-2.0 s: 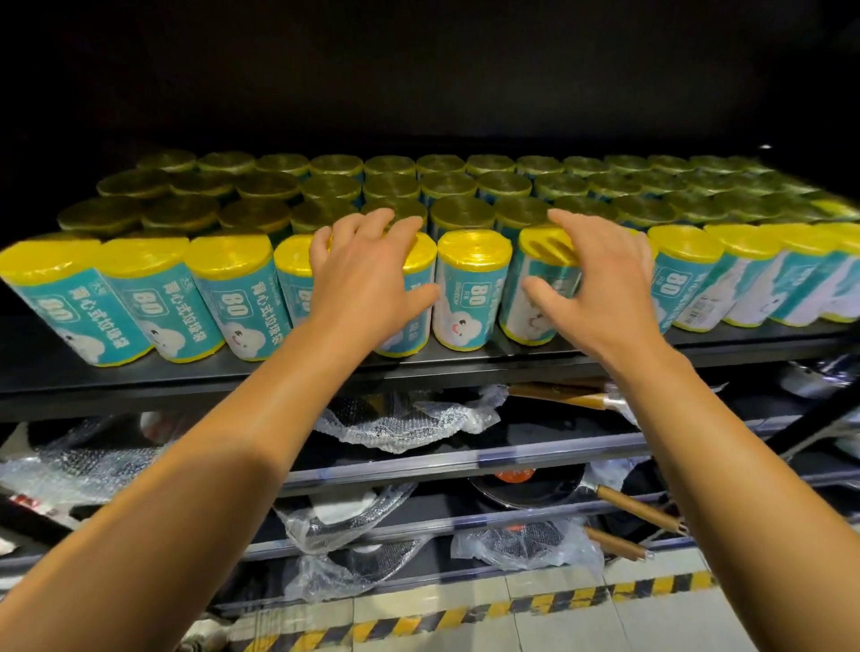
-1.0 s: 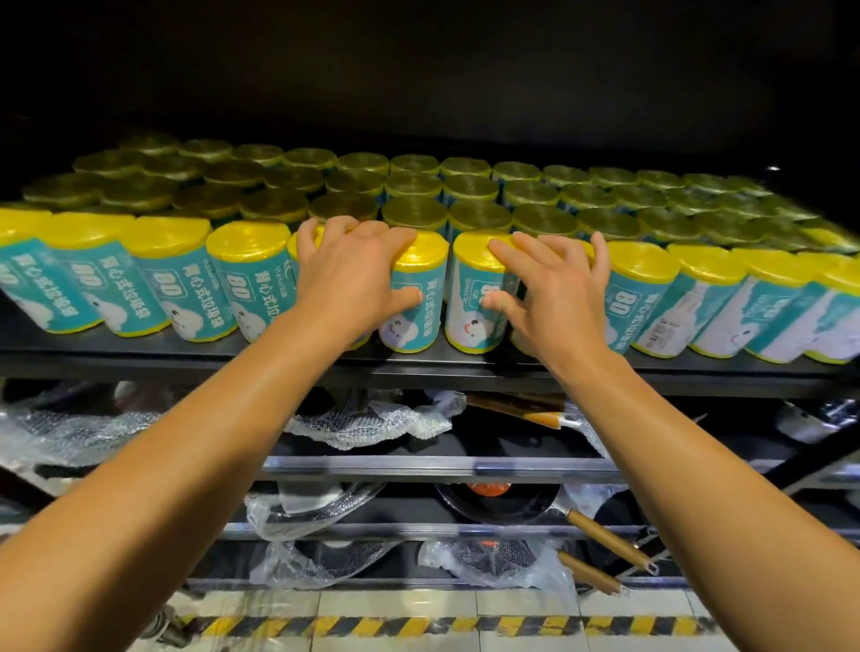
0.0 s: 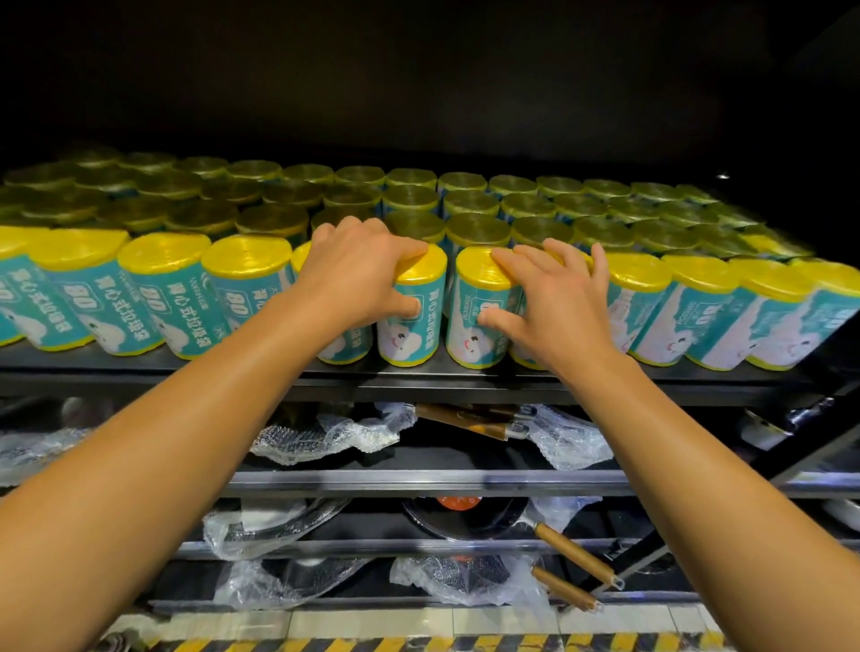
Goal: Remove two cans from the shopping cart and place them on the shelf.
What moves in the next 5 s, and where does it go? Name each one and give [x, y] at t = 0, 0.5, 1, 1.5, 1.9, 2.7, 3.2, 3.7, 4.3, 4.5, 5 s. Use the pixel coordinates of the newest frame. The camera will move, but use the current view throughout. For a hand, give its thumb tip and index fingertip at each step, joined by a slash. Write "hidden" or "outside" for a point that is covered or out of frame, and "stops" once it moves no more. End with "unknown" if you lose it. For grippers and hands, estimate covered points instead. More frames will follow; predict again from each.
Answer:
teal roll with yellow top: [480, 308] [479, 307] [482, 309] [488, 309] [490, 309] [503, 311] stops
teal roll with yellow top: [542, 313] [542, 313] [542, 313] [553, 311] [553, 309] [563, 308] [571, 311] [575, 313] stops
left hand: [424, 301]/[425, 233] [421, 299]/[424, 230] [472, 298]/[463, 224] [505, 308]/[498, 239] [505, 308]/[500, 238] [566, 305]/[560, 245] [571, 300]/[556, 241] [571, 305]/[556, 245] [573, 302]/[556, 245] [573, 302]/[557, 245] [585, 314]/[558, 249]
right hand: [477, 312]/[498, 250] [475, 310]/[497, 254] [490, 308]/[512, 242] [564, 306]/[581, 252] [570, 305]/[579, 252] [629, 305]/[638, 251] [643, 303]/[630, 251] [630, 304]/[643, 268] [635, 303]/[636, 253] [629, 301]/[630, 252] [627, 299]/[629, 252]

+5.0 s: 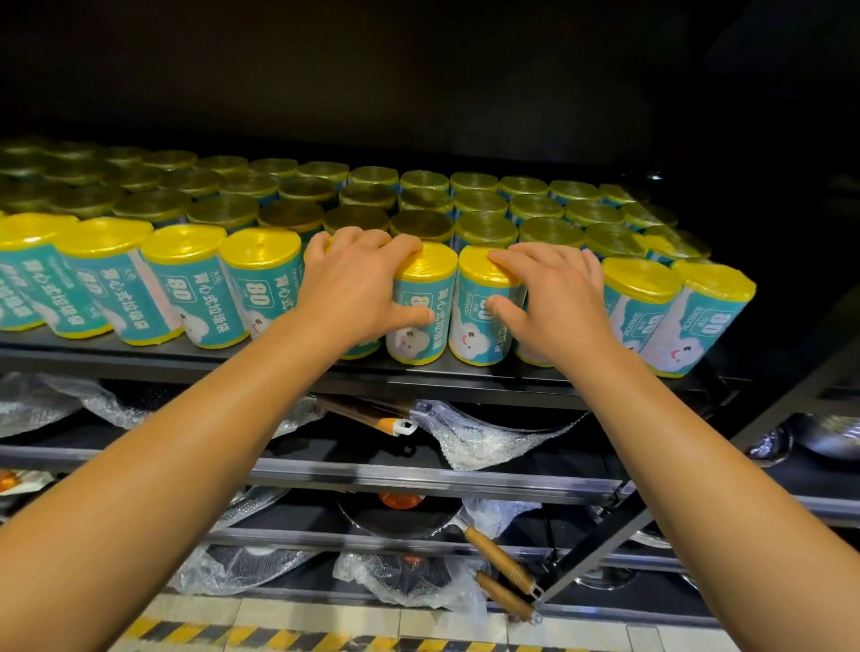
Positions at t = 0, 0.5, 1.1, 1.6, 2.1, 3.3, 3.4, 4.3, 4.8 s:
teal roll with yellow top: [482, 305] [485, 307] [497, 307] [502, 307] [503, 309] [506, 300] stops
teal roll with yellow top: [547, 315] [547, 315] [553, 311] [554, 311] [556, 311] [565, 312] [564, 312] [567, 321] [567, 321]
teal roll with yellow top: [633, 304] [633, 304] [633, 304] [633, 304] [633, 304] [624, 318] [624, 318] [634, 322] [633, 321]
left hand: [435, 307]/[418, 241] [430, 302]/[412, 238] [507, 291]/[496, 228] [517, 297]/[508, 237] [520, 300]/[510, 237] [580, 308]/[567, 241] [579, 306]/[567, 240] [658, 317]/[659, 263] [653, 314]/[657, 266]
right hand: [486, 294]/[494, 247] [487, 296]/[495, 251] [586, 280]/[595, 242] [558, 299]/[569, 249] [559, 299]/[579, 248] [634, 314]/[646, 267] [633, 313]/[647, 267] [660, 350]/[747, 331] [669, 340]/[727, 313]

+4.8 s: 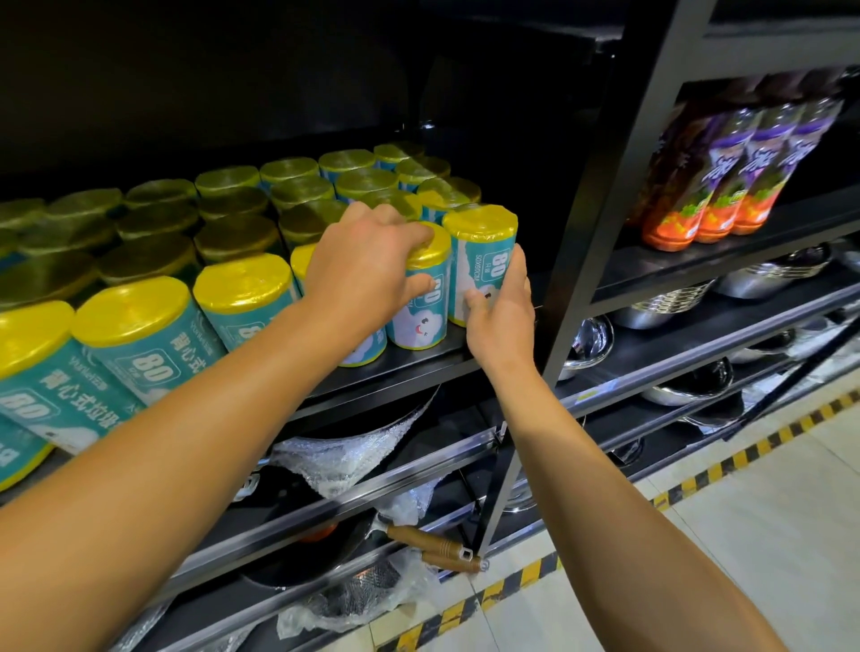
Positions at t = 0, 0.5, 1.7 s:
teal roll with yellow top: [419, 289] [419, 289] [399, 318]
teal roll with yellow top: [478, 265] [479, 264] [471, 296]
left hand: [435, 275]/[426, 224] [433, 273]/[427, 219] [315, 389]/[290, 311]
right hand: [471, 290]/[511, 247] [463, 297]/[510, 249] [370, 361]/[433, 290]

